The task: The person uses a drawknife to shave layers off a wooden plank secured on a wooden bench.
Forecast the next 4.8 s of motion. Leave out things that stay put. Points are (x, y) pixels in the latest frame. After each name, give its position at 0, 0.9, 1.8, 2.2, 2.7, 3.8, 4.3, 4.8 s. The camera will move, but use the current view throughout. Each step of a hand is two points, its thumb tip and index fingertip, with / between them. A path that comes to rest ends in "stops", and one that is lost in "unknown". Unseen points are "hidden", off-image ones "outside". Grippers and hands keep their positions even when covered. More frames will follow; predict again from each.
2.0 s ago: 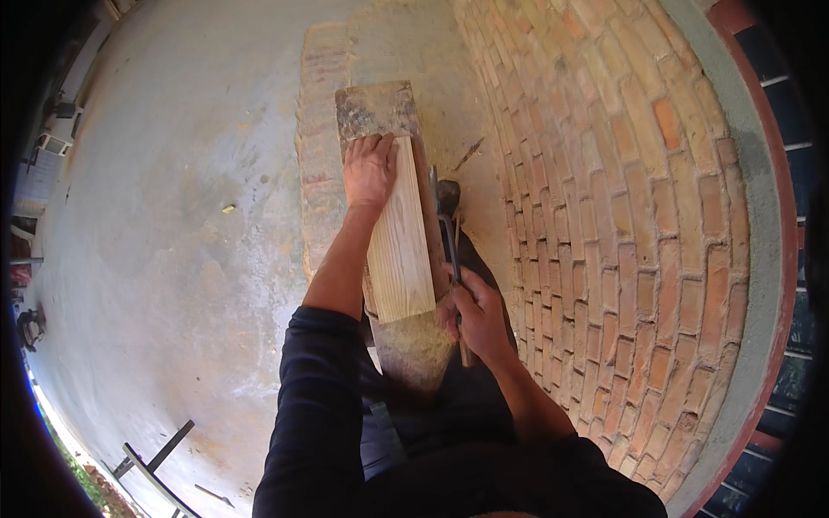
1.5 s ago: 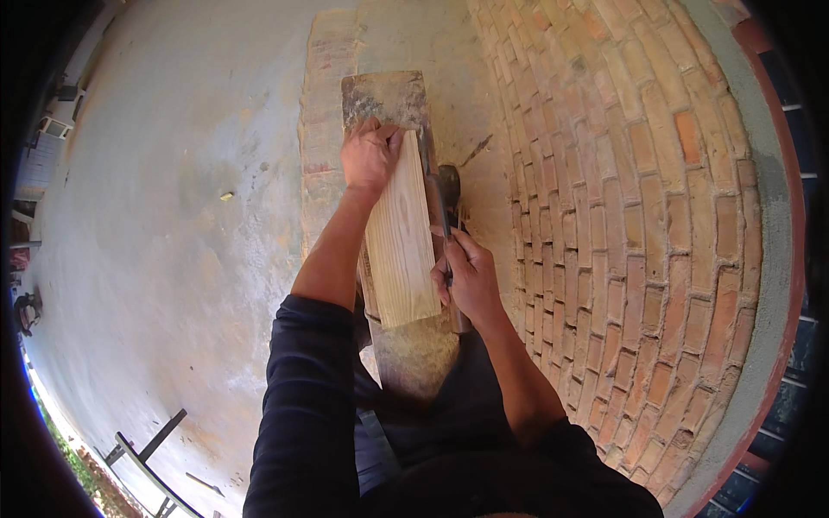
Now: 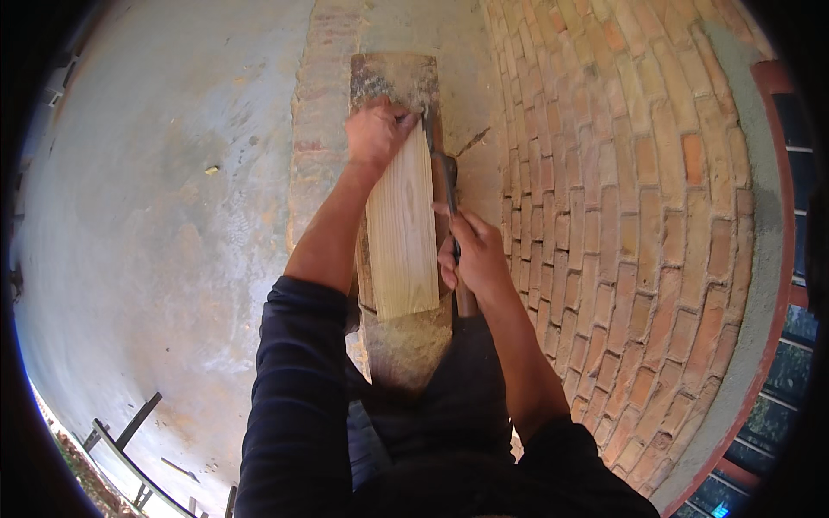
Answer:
metal drawknife with wooden handle: (452, 207) (456, 201) (460, 196) (460, 205) (459, 206) (487, 202) (458, 201) (458, 196)
right hand: (456, 216)/(434, 211) (460, 210)/(439, 209) (464, 199)/(441, 201) (465, 209)/(442, 210) (460, 209)/(439, 211) (486, 207)/(467, 205) (461, 204)/(441, 194) (462, 197)/(437, 192)

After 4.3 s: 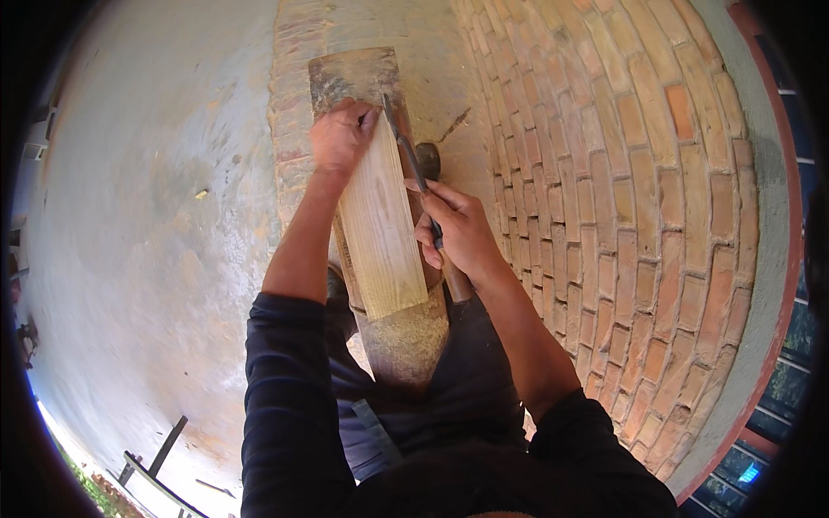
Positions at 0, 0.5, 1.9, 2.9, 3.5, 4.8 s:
metal drawknife with wooden handle: (425, 192) (424, 187) (421, 203) (428, 202) (422, 194) (424, 215)
left hand: (374, 110)/(369, 116) (375, 111)/(372, 114) (421, 219)/(447, 252) (436, 224)/(458, 245) (427, 212)/(451, 233) (434, 240)/(458, 258)
right hand: (427, 195)/(408, 188) (427, 188)/(402, 187) (401, 136)/(410, 164) (400, 131)/(412, 162) (397, 133)/(410, 168) (410, 150)/(416, 188)

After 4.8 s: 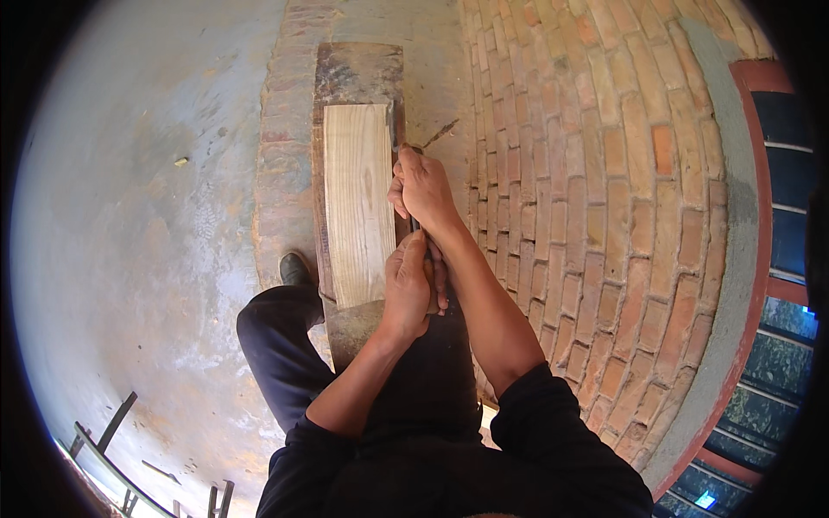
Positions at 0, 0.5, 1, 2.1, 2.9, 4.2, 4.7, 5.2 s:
metal drawknife with wooden handle: (411, 210) (412, 198) (418, 197) (403, 205) (406, 198) (411, 204) (405, 236) (410, 206)
left hand: (417, 234)/(438, 255) (421, 217)/(441, 240) (420, 211)/(440, 234) (407, 227)/(429, 250) (415, 221)/(432, 242) (418, 235)/(438, 258) (409, 273)/(424, 287) (424, 230)/(433, 246)
right hand: (406, 146)/(406, 183) (400, 135)/(409, 169) (399, 127)/(409, 160) (393, 140)/(403, 176) (397, 131)/(404, 168) (403, 141)/(408, 181) (397, 173)/(405, 209) (401, 139)/(407, 176)

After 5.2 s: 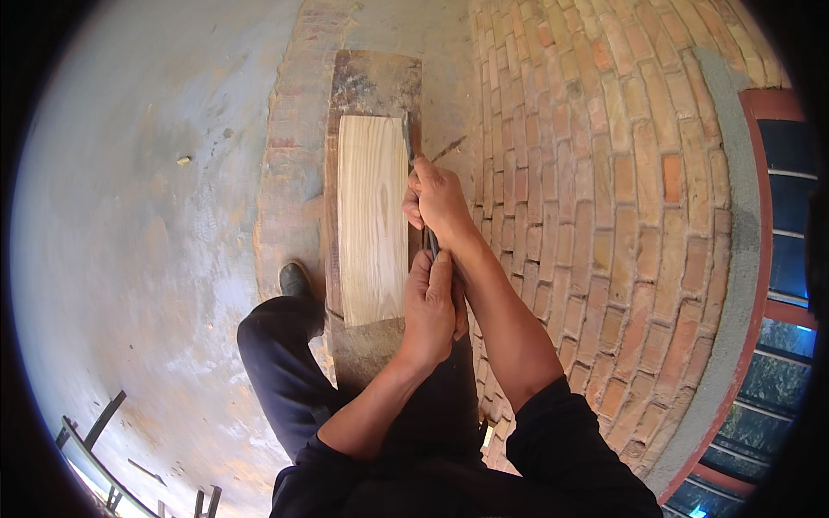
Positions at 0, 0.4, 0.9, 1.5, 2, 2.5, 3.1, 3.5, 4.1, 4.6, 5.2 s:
metal drawknife with wooden handle: (426, 225) (425, 226) (425, 245) (423, 261) (422, 249) (420, 246) (422, 234) (422, 230) (419, 216) (430, 221) (424, 241)
left hand: (440, 251)/(449, 267) (440, 254)/(449, 274) (439, 276)/(447, 293) (435, 294)/(444, 311) (436, 283)/(445, 297) (435, 277)/(441, 296) (419, 264)/(442, 282) (426, 252)/(445, 268) (417, 237)/(438, 254) (434, 246)/(453, 264) (426, 272)/(447, 291)
right hand: (418, 155)/(423, 194) (418, 151)/(421, 189) (415, 175)/(423, 213) (414, 189)/(419, 233) (415, 185)/(421, 223) (413, 175)/(419, 215) (415, 167)/(418, 203) (414, 162)/(415, 196) (412, 147)/(415, 185) (420, 150)/(424, 187) (416, 172)/(419, 216)

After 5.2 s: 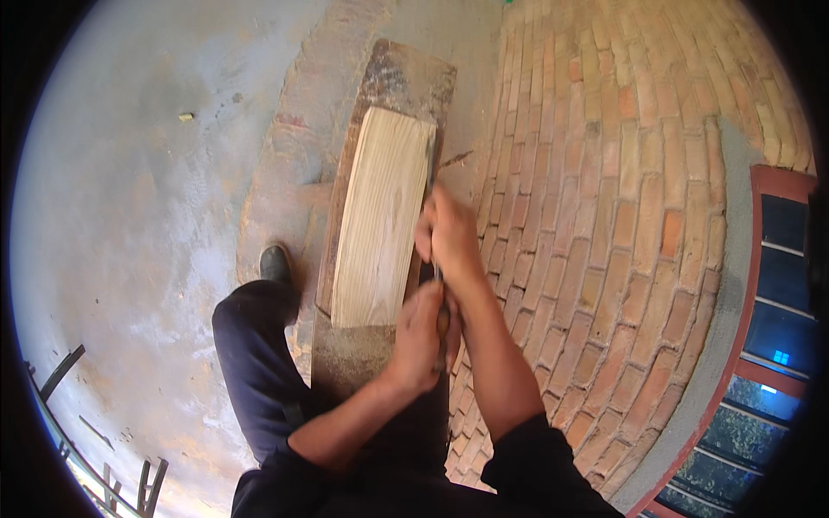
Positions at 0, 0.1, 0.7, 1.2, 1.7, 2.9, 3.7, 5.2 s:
metal drawknife with wooden handle: (435, 255) (439, 235) (437, 234) (430, 266) (440, 241) (431, 270) (435, 260) (428, 274)
left hand: (432, 287)/(450, 309) (436, 265)/(454, 285) (432, 265)/(450, 286) (429, 287)/(446, 308) (441, 267)/(457, 288) (434, 295)/(445, 320) (432, 281)/(448, 309) (425, 306)/(443, 334)
right hand: (440, 184)/(433, 229) (444, 161)/(439, 203) (442, 165)/(436, 209) (432, 194)/(427, 234) (444, 168)/(444, 208) (434, 194)/(433, 235) (437, 191)/(432, 232) (437, 210)/(433, 253)

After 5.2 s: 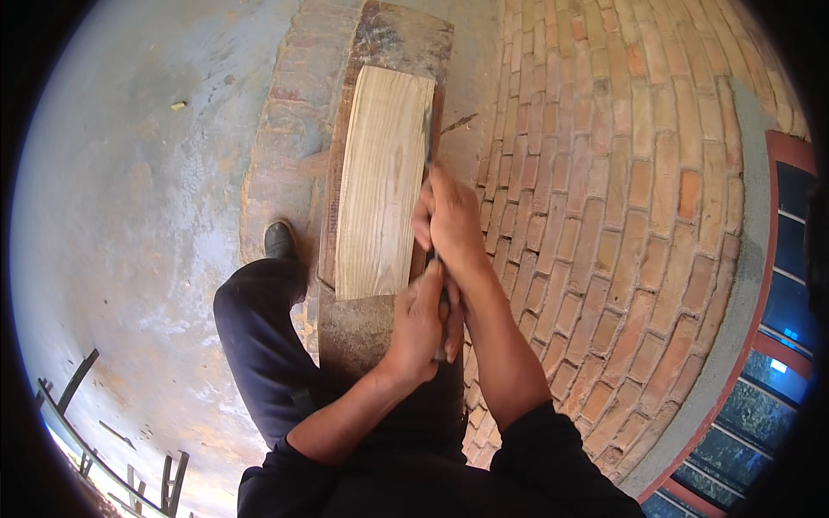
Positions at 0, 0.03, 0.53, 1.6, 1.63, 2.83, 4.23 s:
metal drawknife with wooden handle: (435, 238) (433, 253) (436, 272) (425, 298) (433, 299) (455, 346) (432, 262)
left hand: (434, 274)/(454, 303) (433, 286)/(453, 316) (438, 295)/(457, 325) (426, 334)/(438, 360) (431, 339)/(441, 365) (404, 101)/(387, 59) (436, 291)/(448, 312)
right hand: (441, 167)/(440, 214) (440, 182)/(439, 229) (441, 194)/(444, 245) (438, 240)/(430, 283) (446, 245)/(436, 288) (467, 323)/(456, 343) (432, 177)/(427, 217)

